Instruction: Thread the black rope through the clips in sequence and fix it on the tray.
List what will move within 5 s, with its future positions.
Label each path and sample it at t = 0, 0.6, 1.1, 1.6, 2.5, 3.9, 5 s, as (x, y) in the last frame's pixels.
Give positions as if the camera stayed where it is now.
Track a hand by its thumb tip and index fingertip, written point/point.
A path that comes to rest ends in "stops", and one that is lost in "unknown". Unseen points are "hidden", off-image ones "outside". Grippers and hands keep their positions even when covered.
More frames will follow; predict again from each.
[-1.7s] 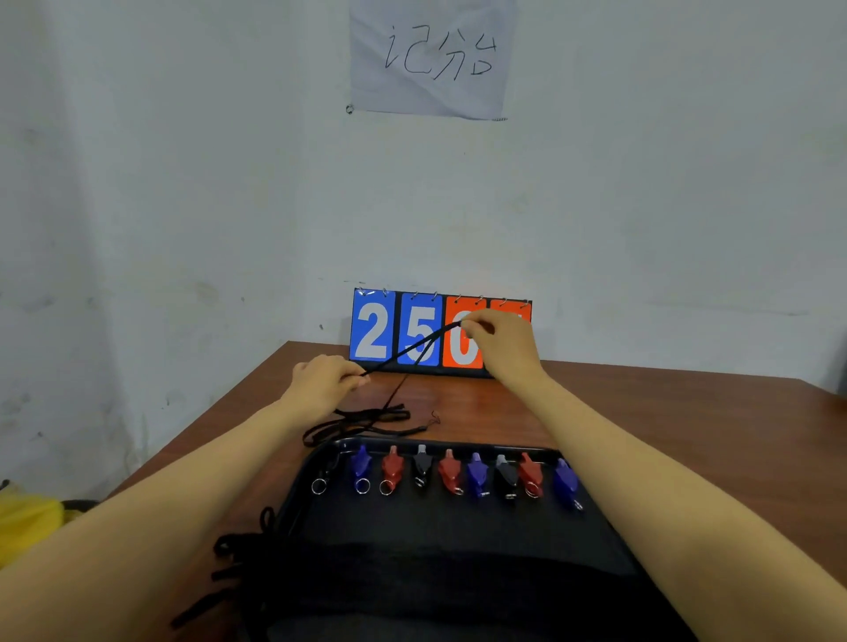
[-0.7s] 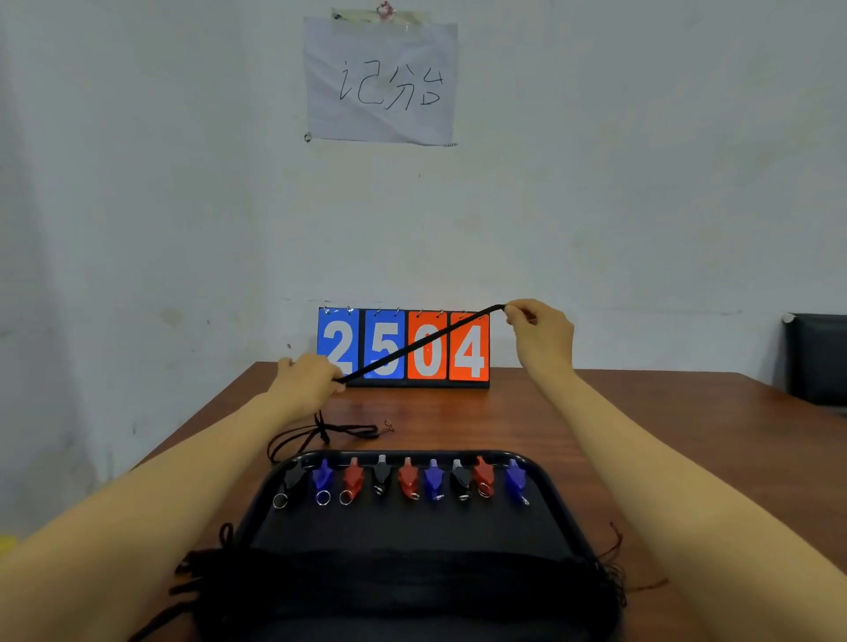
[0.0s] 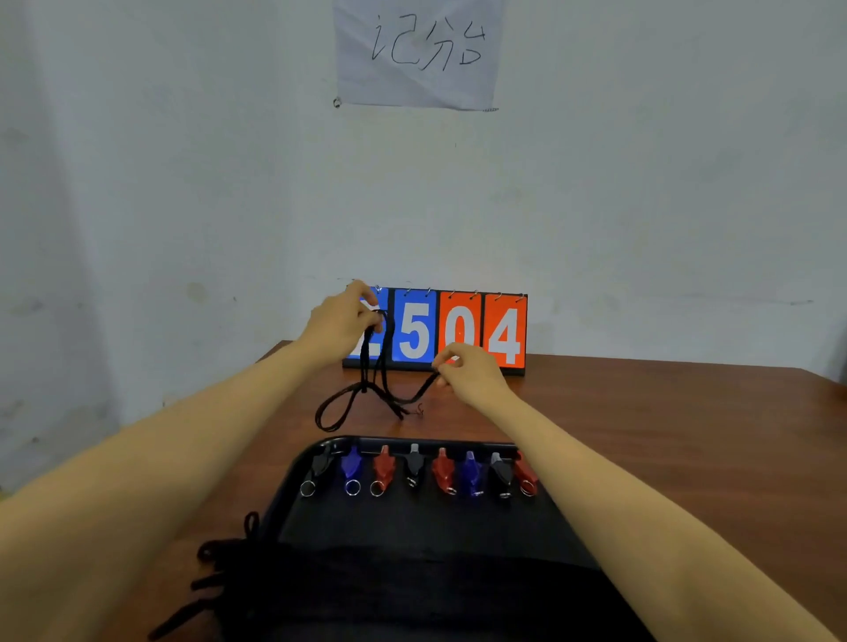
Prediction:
black rope: (380, 373) (372, 386) (382, 386) (412, 378) (440, 372) (446, 589) hidden
black rope: (392, 424) (392, 424) (392, 424) (392, 424) (392, 424) (392, 424) (421, 434)
left hand: (375, 309)/(379, 306) (386, 329)/(400, 331) (334, 368)/(339, 367) (317, 366)/(324, 366) (280, 364)/(297, 359) (242, 558)/(236, 569) (403, 407)/(403, 407)
right hand: (442, 361)/(432, 366) (373, 421)/(375, 400) (443, 341)/(441, 347) (487, 354)/(488, 353) (596, 368)/(582, 364) (682, 605)/(677, 605) (488, 413)/(466, 404)

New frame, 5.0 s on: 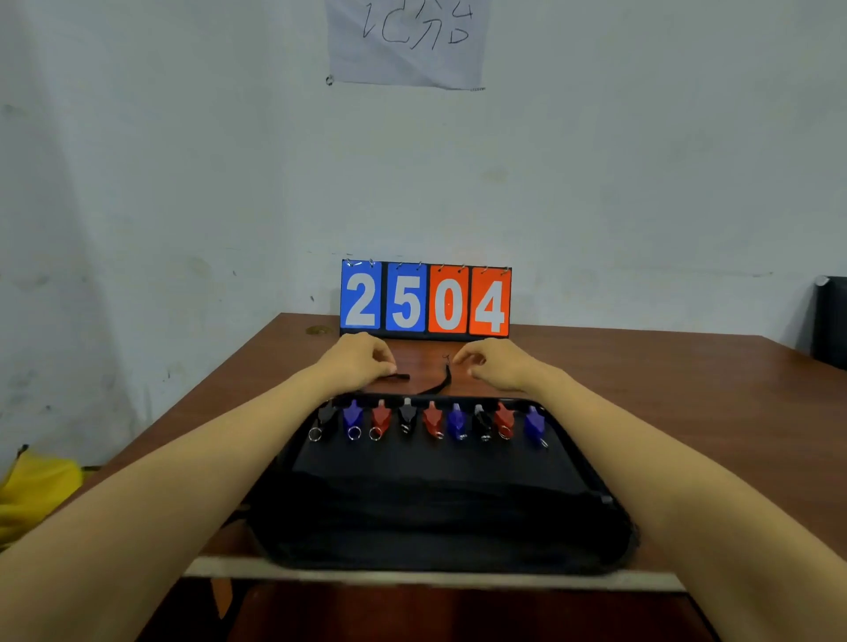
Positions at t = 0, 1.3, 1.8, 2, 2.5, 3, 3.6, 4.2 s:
black rope: (413, 389) (441, 319) (426, 268) (429, 282) (429, 351) (427, 451) (428, 422) (424, 462)
left hand: (397, 365)/(397, 366) (447, 318)/(444, 333) (353, 256)/(360, 270) (309, 275)/(333, 275) (262, 356)/(278, 353) (252, 457)/(262, 466) (242, 443)/(246, 459) (247, 458)/(227, 477)
right hand: (472, 370)/(452, 364) (480, 298)/(473, 304) (572, 247)/(575, 252) (604, 271)/(582, 270) (635, 366)/(627, 376) (646, 460)/(645, 465) (650, 446)/(649, 456) (617, 498)/(636, 518)

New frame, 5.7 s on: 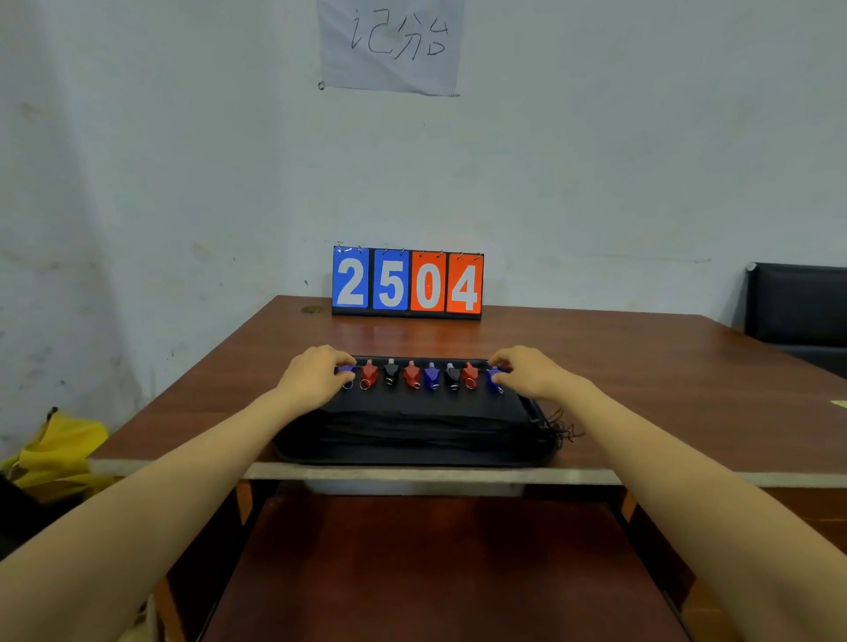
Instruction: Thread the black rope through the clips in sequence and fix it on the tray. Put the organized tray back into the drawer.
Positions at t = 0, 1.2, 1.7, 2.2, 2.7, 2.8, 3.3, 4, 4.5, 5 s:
black plastic tray: (416, 412) (416, 412) (410, 410) (410, 410) (417, 404) (419, 401) (434, 450) outside outside outside
left hand: (353, 371)/(354, 359) (386, 348)/(383, 337) (286, 379)/(280, 387) (300, 384)/(300, 386) (303, 366)/(302, 358) (302, 364)/(301, 357) (282, 396)/(288, 388) (234, 565)/(244, 545) (254, 584)/(258, 564) (270, 584)/(269, 563)
right hand: (491, 375)/(489, 361) (485, 352)/(489, 342) (524, 384)/(526, 398) (520, 389)/(516, 392) (530, 381)/(522, 375) (536, 379)/(526, 373) (582, 415)/(567, 406) (630, 576)/(615, 552) (607, 597)/(597, 574) (601, 596)/(594, 572)

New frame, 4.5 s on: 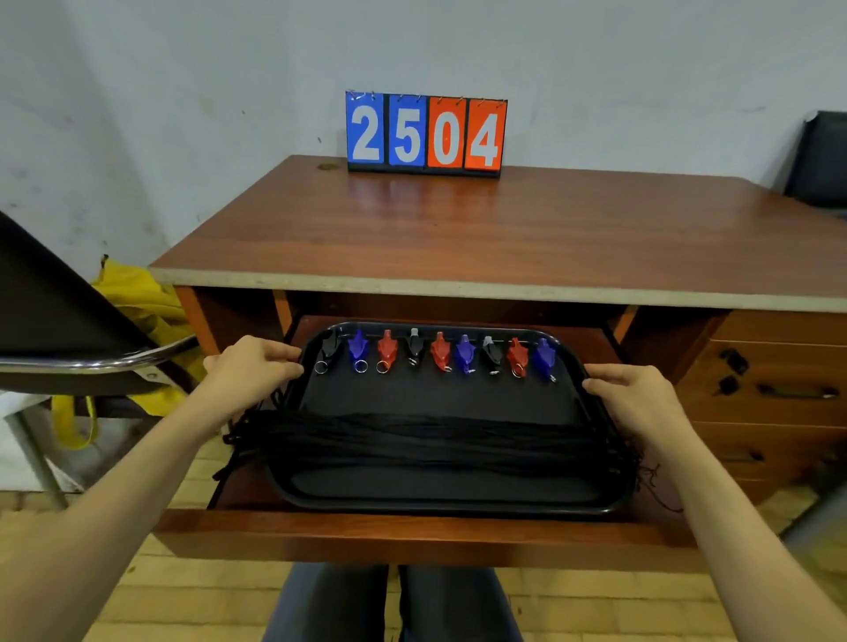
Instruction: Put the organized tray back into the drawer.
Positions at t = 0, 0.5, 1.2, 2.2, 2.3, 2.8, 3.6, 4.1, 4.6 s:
black plastic tray: (443, 416) (446, 417) (445, 420) (439, 365) (439, 365) (439, 365) (439, 365) (439, 365) hidden
wooden sliding drawer: (447, 519) (447, 519) (447, 519) (448, 467) (450, 450) (451, 419) (449, 361) (447, 336) (448, 339)
left hand: (301, 359)/(303, 351) (314, 363)/(311, 354) (352, 365)/(346, 346) (407, 419)/(401, 395) (405, 397)/(399, 379) (390, 419)/(400, 397) (398, 380)/(400, 343) (391, 367)/(402, 320) (399, 374)/(403, 320)
right hand: (587, 376)/(582, 365) (582, 379)/(580, 368) (544, 374)/(558, 351) (464, 427)/(461, 409) (463, 409)/(463, 392) (485, 418)/(488, 387) (471, 371)/(486, 336) (468, 350)/(482, 314) (480, 362)/(481, 314)

